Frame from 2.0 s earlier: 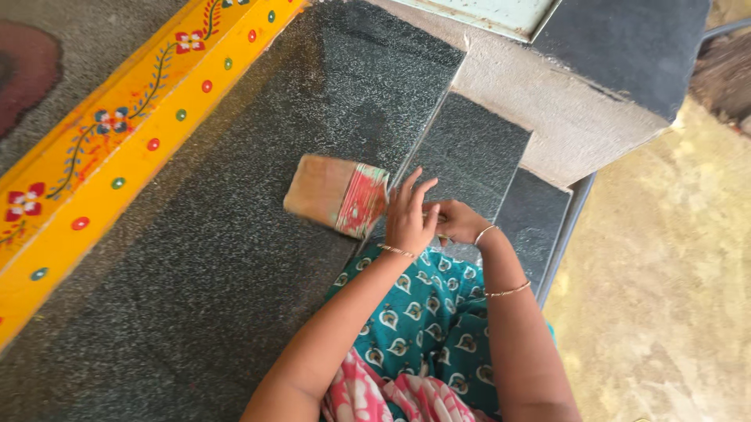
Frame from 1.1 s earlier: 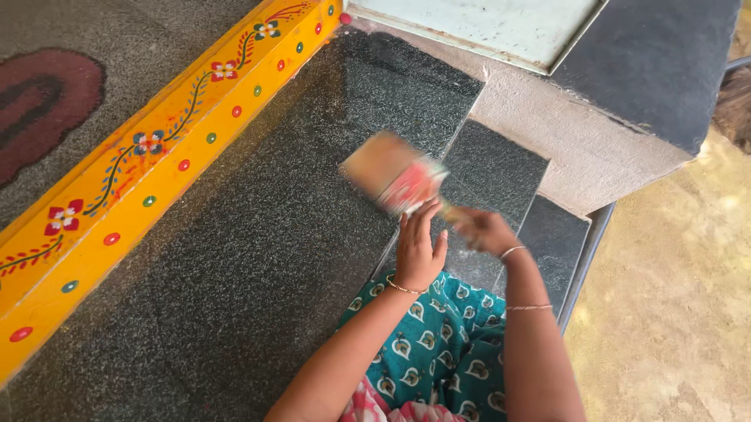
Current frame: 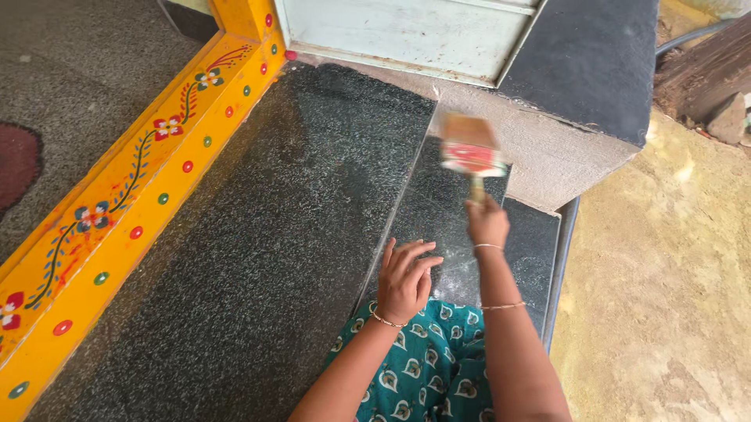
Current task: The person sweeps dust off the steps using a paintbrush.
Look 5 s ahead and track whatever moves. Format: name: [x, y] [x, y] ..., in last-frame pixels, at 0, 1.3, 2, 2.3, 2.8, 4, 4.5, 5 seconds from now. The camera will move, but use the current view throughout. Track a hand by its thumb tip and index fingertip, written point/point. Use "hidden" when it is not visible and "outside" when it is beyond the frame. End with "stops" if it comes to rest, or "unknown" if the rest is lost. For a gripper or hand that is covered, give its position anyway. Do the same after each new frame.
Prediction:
wide paintbrush with red ferrule: [471, 157] [349, 150] [296, 169] [296, 130] [346, 102] [346, 213] [303, 297] [448, 188]
left hand: [427, 267]/[437, 259] [346, 249]/[330, 223] [341, 227]/[314, 205] [345, 223]/[317, 200] [348, 217]/[323, 197] [345, 303]/[332, 274] [397, 310]/[398, 304] [368, 291]/[371, 282]
right hand: [464, 202]/[475, 201] [382, 197]/[393, 192] [335, 218]/[338, 198] [322, 179]/[329, 165] [356, 150]/[368, 142] [389, 260]/[396, 254] [397, 307]/[389, 287] [495, 247]/[502, 238]

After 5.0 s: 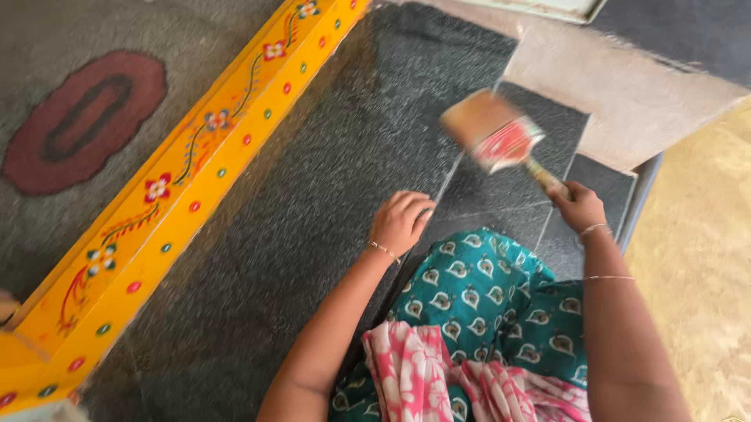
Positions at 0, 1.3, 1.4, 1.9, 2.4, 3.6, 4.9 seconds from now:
wide paintbrush with red ferrule: [503, 142] [545, 128] [542, 134] [494, 178] [493, 186] [494, 159] [488, 167]
left hand: [427, 213]/[431, 205] [434, 233]/[424, 198] [439, 229]/[432, 194] [440, 202]/[444, 169] [445, 193]/[449, 164] [441, 202]/[442, 173] [440, 198]/[442, 173]
right hand: [544, 199]/[552, 193] [537, 165]/[540, 168] [551, 176]/[553, 177] [534, 208]/[537, 204] [545, 211]/[550, 202] [506, 202]/[511, 199] [503, 211]/[506, 195]

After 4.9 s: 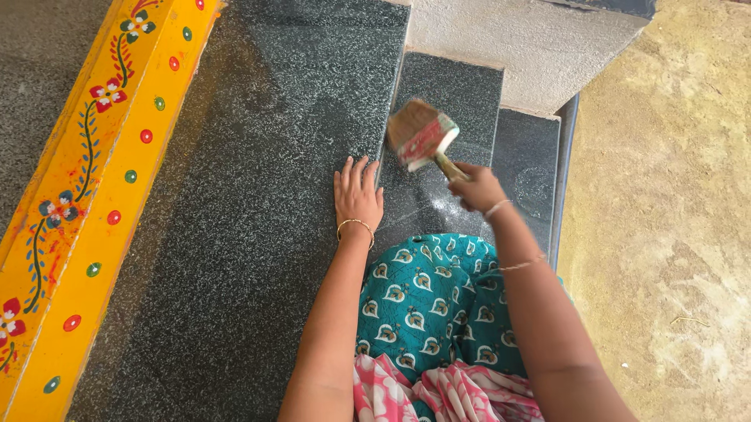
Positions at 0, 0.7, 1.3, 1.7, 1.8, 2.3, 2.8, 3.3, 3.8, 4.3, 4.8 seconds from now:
wide paintbrush with red ferrule: [424, 141] [422, 150] [429, 151] [422, 153] [424, 135] [421, 209] [446, 141] [421, 148] [417, 134] [415, 87] [442, 87]
left hand: [380, 190]/[374, 163] [377, 190]/[371, 164] [373, 193]/[369, 169] [372, 190]/[368, 168] [371, 190]/[367, 169] [370, 188]/[368, 169] [369, 187]/[365, 168] [375, 188]/[372, 168] [392, 191]/[393, 169] [385, 191]/[382, 170] [380, 193]/[382, 170]
right hand: [450, 187]/[449, 165] [454, 190]/[451, 171] [464, 194]/[462, 170] [445, 193]/[443, 175] [436, 184]/[440, 164] [489, 225]/[471, 206] [477, 184]/[477, 166] [458, 180]/[456, 166] [433, 178]/[441, 160] [427, 126]/[427, 113] [449, 121]/[455, 116]

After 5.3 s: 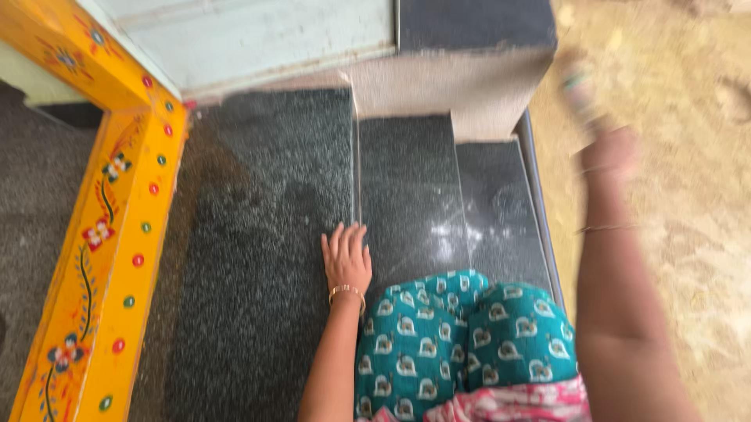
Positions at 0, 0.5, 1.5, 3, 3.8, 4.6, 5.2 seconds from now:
wide paintbrush with red ferrule: [577, 91] [472, 124] [407, 187] [402, 210] [493, 183] [434, 215] [405, 233]
left hand: [365, 248]/[362, 226] [364, 254]/[356, 232] [365, 262]/[353, 238] [364, 264]/[352, 241] [360, 262]/[349, 238] stops
right hand: [600, 143]/[601, 121] [497, 180]/[499, 184] [447, 225]/[447, 205] [441, 201]/[447, 192] [493, 188]/[502, 180] [448, 201]/[457, 189] [437, 219]/[448, 207]

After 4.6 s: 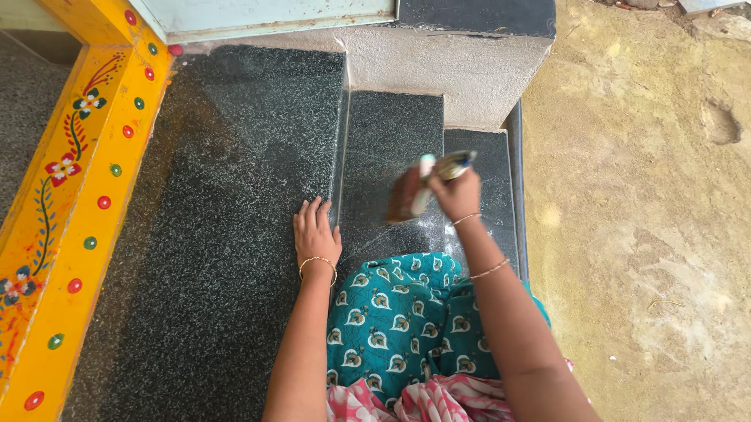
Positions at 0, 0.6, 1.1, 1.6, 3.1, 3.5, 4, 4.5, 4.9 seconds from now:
wide paintbrush with red ferrule: [415, 188] [385, 201] [424, 218] [406, 221] [388, 203] [387, 198] [386, 168] [382, 101] [396, 94]
left hand: [337, 228]/[327, 202] [336, 227]/[328, 202] [335, 227]/[326, 201] [336, 224]/[325, 199] [342, 226]/[331, 200] [343, 223]/[338, 200] [350, 184]/[351, 170] [351, 170]/[353, 158] [350, 168]/[352, 158]
right hand: [431, 175]/[441, 164] [418, 190]/[429, 180] [416, 197]/[427, 184] [430, 190]/[435, 182] [424, 233]/[429, 217] [423, 230]/[425, 211] [404, 207]/[413, 188] [409, 127]/[397, 114] [432, 131]/[435, 121]

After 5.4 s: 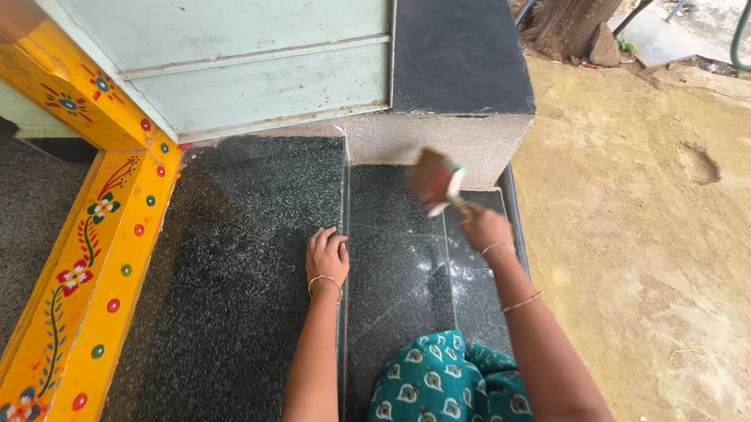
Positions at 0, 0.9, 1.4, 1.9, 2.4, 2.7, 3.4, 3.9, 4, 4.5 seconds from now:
wide paintbrush with red ferrule: [439, 186] [437, 226] [404, 259] [446, 221] [386, 263] [380, 256] [454, 254] [403, 265] [376, 281] [436, 273]
left hand: [343, 243]/[344, 238] [346, 303]/[344, 289] [346, 304]/[344, 290] [344, 303]/[343, 289] [344, 302]/[341, 289] [346, 305]/[342, 290] stops
right hand: [463, 223]/[467, 204] [457, 267]/[467, 253] [450, 283]/[451, 271] [477, 254]/[482, 245] [436, 277]/[440, 265] [433, 255]/[439, 241] [450, 258]/[460, 248] [434, 262]/[439, 253] [413, 271]/[417, 262] [449, 254]/[457, 243]

